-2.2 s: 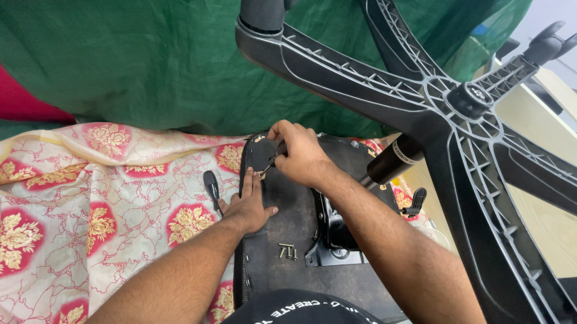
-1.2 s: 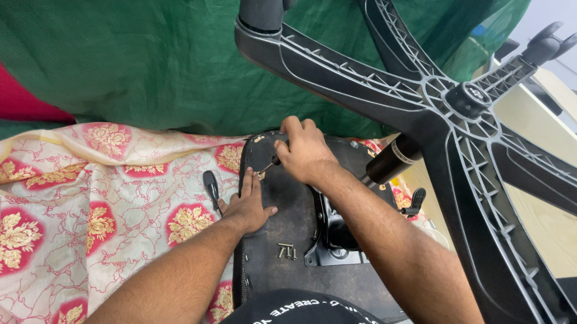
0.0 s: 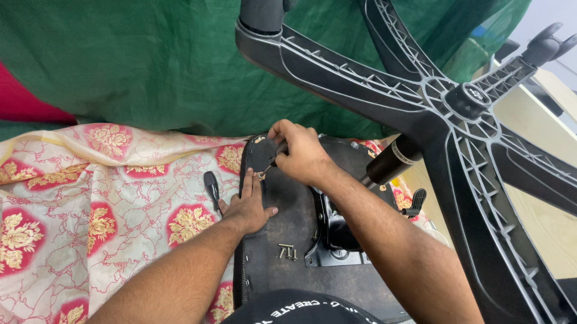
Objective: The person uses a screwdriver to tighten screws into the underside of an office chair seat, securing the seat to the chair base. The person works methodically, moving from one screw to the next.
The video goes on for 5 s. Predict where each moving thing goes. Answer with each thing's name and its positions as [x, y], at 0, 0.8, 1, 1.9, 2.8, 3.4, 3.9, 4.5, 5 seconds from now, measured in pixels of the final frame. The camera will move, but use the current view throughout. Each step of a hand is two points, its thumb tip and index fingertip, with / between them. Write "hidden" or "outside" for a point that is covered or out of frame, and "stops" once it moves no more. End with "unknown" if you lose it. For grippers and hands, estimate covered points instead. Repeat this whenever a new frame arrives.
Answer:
right hand: [280, 154]/[272, 135] [281, 154]/[278, 133] [280, 151]/[281, 133] [272, 147]/[276, 130] [278, 149]/[280, 126] [283, 145]/[288, 134] [280, 146]/[280, 129] [277, 157]/[269, 134] [275, 152]/[271, 131]

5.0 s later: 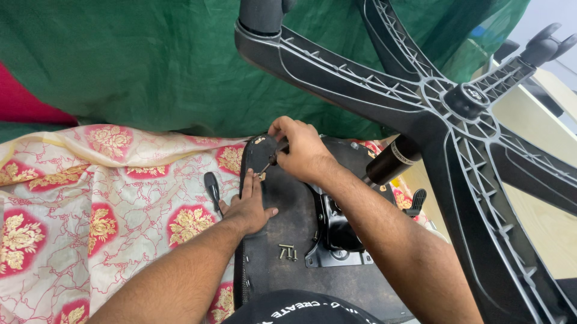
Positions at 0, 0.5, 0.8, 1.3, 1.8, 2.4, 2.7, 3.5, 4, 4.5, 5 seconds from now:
right hand: [276, 153]/[271, 132] [285, 154]/[278, 130] [282, 143]/[288, 130] [278, 146]/[280, 130] [282, 147]/[282, 128] [280, 150]/[278, 130] [280, 144]/[290, 133] [281, 150]/[285, 131] [280, 145]/[286, 129] [279, 138]/[293, 129] [283, 141]/[291, 131]

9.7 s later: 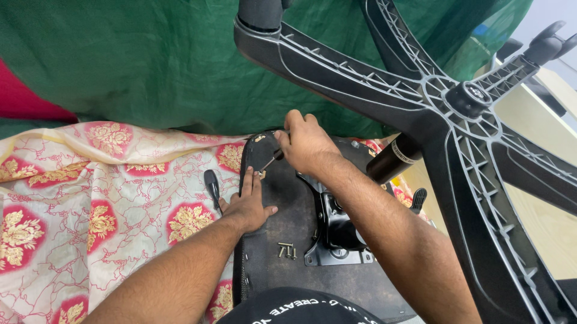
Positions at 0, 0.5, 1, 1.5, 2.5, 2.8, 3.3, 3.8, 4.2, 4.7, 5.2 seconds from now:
right hand: [282, 136]/[291, 129] [283, 141]/[288, 130] [279, 145]/[278, 127] [284, 152]/[277, 131] [282, 152]/[273, 132] [283, 141]/[290, 130] [286, 142]/[290, 131] [288, 143]/[293, 139] [277, 136]/[289, 128] [283, 140]/[289, 128] [280, 145]/[283, 128]

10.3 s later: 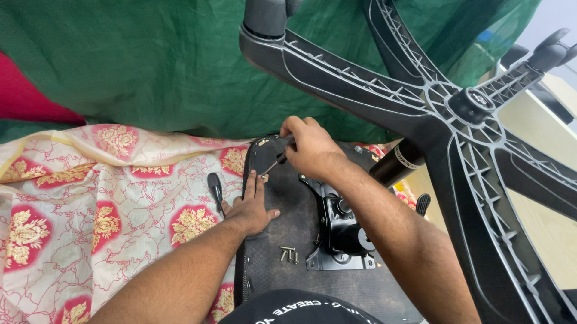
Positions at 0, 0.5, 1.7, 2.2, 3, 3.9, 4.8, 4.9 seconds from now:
right hand: [288, 148]/[284, 132] [289, 155]/[284, 132] [287, 141]/[297, 140] [289, 154]/[283, 132] [291, 142]/[295, 134] [290, 143]/[296, 138] [285, 148]/[293, 129] [290, 138]/[296, 131]

